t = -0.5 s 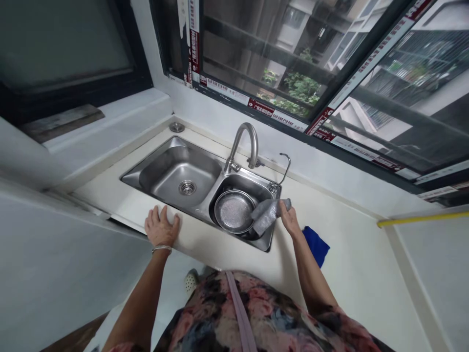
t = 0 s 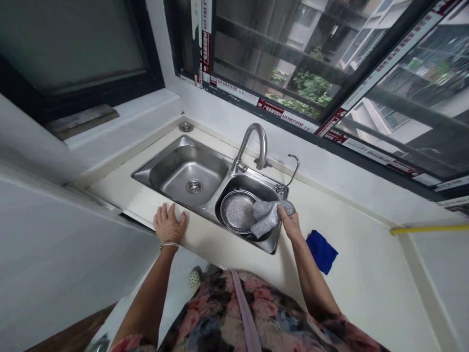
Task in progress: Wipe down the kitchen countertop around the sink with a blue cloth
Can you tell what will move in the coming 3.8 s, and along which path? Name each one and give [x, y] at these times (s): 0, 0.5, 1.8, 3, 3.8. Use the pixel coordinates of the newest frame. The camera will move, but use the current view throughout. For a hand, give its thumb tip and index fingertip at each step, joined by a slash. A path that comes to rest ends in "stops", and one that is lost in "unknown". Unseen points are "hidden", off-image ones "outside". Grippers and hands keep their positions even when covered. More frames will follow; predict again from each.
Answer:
silver-grey mesh dishcloth: [268, 216] [215, 209] [322, 177] [283, 150] [282, 163]
right hand: [278, 205]/[277, 210] [227, 204]/[228, 207] [328, 172]/[327, 177] [294, 153]/[294, 144] [287, 172]/[286, 160]

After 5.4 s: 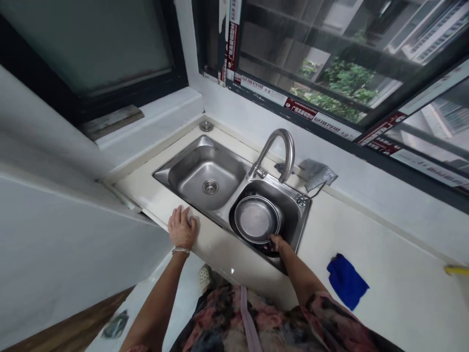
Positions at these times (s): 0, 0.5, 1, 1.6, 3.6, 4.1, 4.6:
steel pan with black handles: [256, 219] [253, 221] [269, 222] [294, 223] [445, 266] [427, 262] [427, 262]

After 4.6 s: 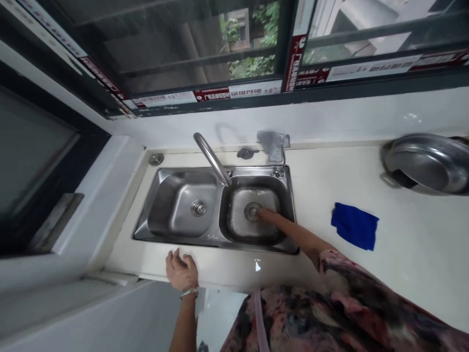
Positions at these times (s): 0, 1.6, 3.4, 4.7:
round metal drain strainer: [253, 211] [253, 211] [255, 213] [272, 225]

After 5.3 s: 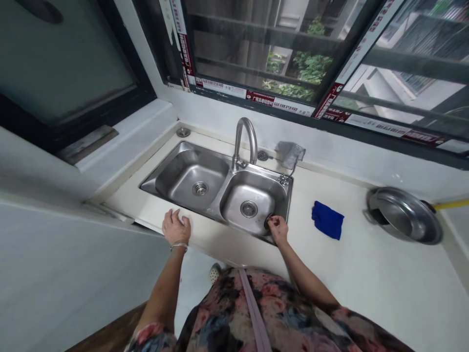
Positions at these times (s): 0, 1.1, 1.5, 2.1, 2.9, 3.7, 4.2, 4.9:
blue cloth: [328, 220] [328, 220] [328, 220] [328, 220] [328, 220] [325, 214] [296, 211] outside
round metal drain strainer: [271, 223] [268, 223] [262, 220] [248, 210] [250, 206] stops
left hand: [183, 217]/[179, 210] [184, 217]/[179, 210] [183, 217]/[179, 210] [182, 219]/[177, 212] [182, 216]/[177, 210] [185, 214]/[180, 207] [199, 222]/[200, 212] [259, 257]/[270, 254]
right hand: [269, 219]/[272, 218] [266, 220]/[268, 220] [261, 219]/[263, 219] [247, 212]/[247, 210] [246, 204]/[247, 202] [319, 210]/[330, 208] [290, 214]/[300, 207] outside

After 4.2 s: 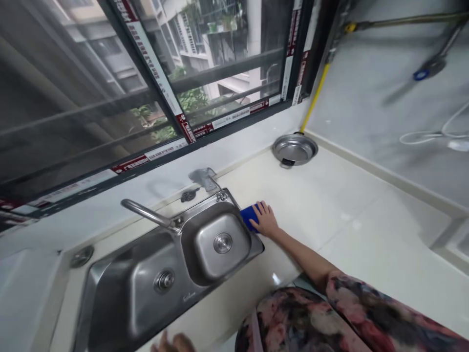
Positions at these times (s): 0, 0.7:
blue cloth: [252, 217] [434, 327]
left hand: [192, 323]/[186, 311] [265, 283]/[269, 269]
right hand: [253, 219]/[255, 206] [430, 325]/[455, 324]

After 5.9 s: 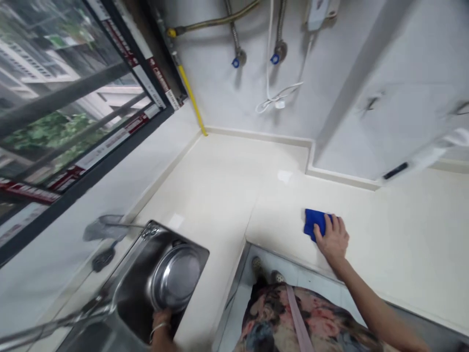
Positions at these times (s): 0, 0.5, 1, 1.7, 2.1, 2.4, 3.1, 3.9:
blue cloth: [317, 224] [313, 220] [328, 242] [370, 243] [373, 204] [369, 197] [287, 176] [288, 163]
right hand: [316, 226]/[325, 215] [314, 221]/[321, 211] [330, 245]/[338, 233] [366, 240]/[393, 243] [370, 203]/[394, 206] [360, 191]/[384, 195] [279, 177]/[285, 167] [280, 165]/[288, 156]

